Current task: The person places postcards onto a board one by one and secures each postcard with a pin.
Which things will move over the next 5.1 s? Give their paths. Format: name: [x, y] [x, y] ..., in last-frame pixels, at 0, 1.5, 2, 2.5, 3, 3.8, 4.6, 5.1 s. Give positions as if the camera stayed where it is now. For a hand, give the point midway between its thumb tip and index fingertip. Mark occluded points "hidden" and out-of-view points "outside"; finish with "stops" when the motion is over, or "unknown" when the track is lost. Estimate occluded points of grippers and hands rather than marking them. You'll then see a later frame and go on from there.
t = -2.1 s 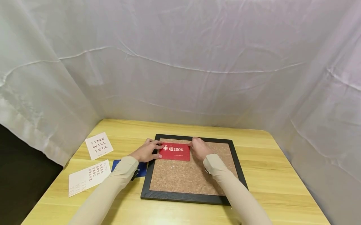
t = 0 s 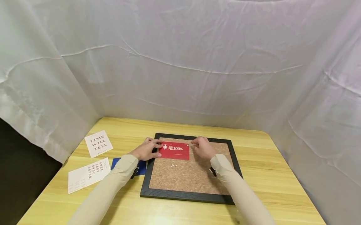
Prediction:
left hand: [163, 150] [163, 150] [163, 150] [163, 149] [163, 149] [146, 141] [121, 156] [119, 161]
right hand: [193, 146] [227, 153] [239, 161] [239, 169] stops

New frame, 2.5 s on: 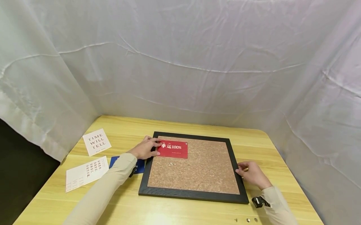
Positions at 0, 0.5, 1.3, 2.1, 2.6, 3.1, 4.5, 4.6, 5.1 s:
blue postcard with white text: [128, 165] [128, 165] [128, 165] [128, 165] [128, 164] [127, 165] [127, 160] [127, 159] [128, 157]
left hand: [162, 148] [162, 148] [145, 139] [120, 155] [118, 160] [118, 163] [117, 157] [116, 155] [115, 152]

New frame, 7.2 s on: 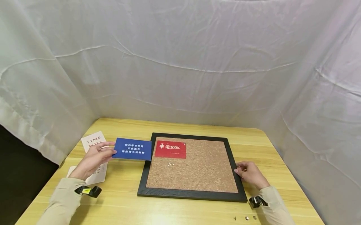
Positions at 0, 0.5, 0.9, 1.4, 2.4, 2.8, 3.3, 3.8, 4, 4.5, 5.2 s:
blue postcard with white text: [133, 149] [138, 149] [143, 152] [150, 161] [158, 171] [162, 171] [166, 171] stops
left hand: [117, 148] [122, 149] [128, 151] [135, 157] [144, 169] [146, 170] [149, 171] [149, 172] [149, 172] [151, 172] [155, 172]

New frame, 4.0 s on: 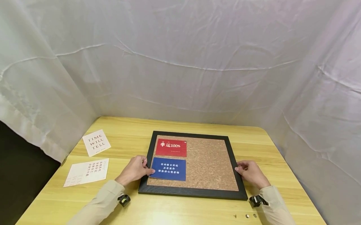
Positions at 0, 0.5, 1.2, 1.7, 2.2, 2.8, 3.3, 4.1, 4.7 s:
right hand: [237, 167] [237, 167] [237, 167] [237, 166] [237, 167] [237, 166] [237, 167] [243, 169] [244, 191]

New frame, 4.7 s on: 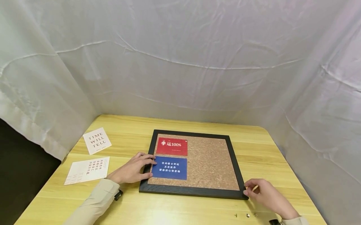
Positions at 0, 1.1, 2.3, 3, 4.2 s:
small metal thumbtack: [248, 215] hidden [246, 212] [237, 189] [223, 170]
right hand: [244, 191] [250, 213] [246, 211] [238, 191] [224, 172]

